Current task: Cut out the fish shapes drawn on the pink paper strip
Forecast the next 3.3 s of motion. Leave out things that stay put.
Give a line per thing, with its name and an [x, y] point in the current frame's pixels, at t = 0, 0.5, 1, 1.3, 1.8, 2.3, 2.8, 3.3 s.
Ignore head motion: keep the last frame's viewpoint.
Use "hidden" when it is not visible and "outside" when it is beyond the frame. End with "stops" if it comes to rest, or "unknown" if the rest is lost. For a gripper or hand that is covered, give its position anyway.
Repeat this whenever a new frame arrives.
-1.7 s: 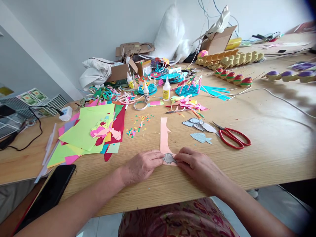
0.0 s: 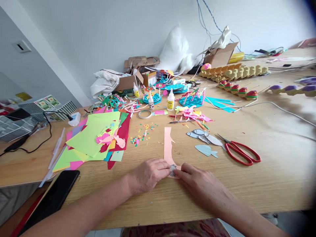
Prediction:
thin dark-tipped pen: [177, 122] [177, 122] [177, 122] [177, 122] [176, 117] [174, 126] [166, 124] [163, 121]

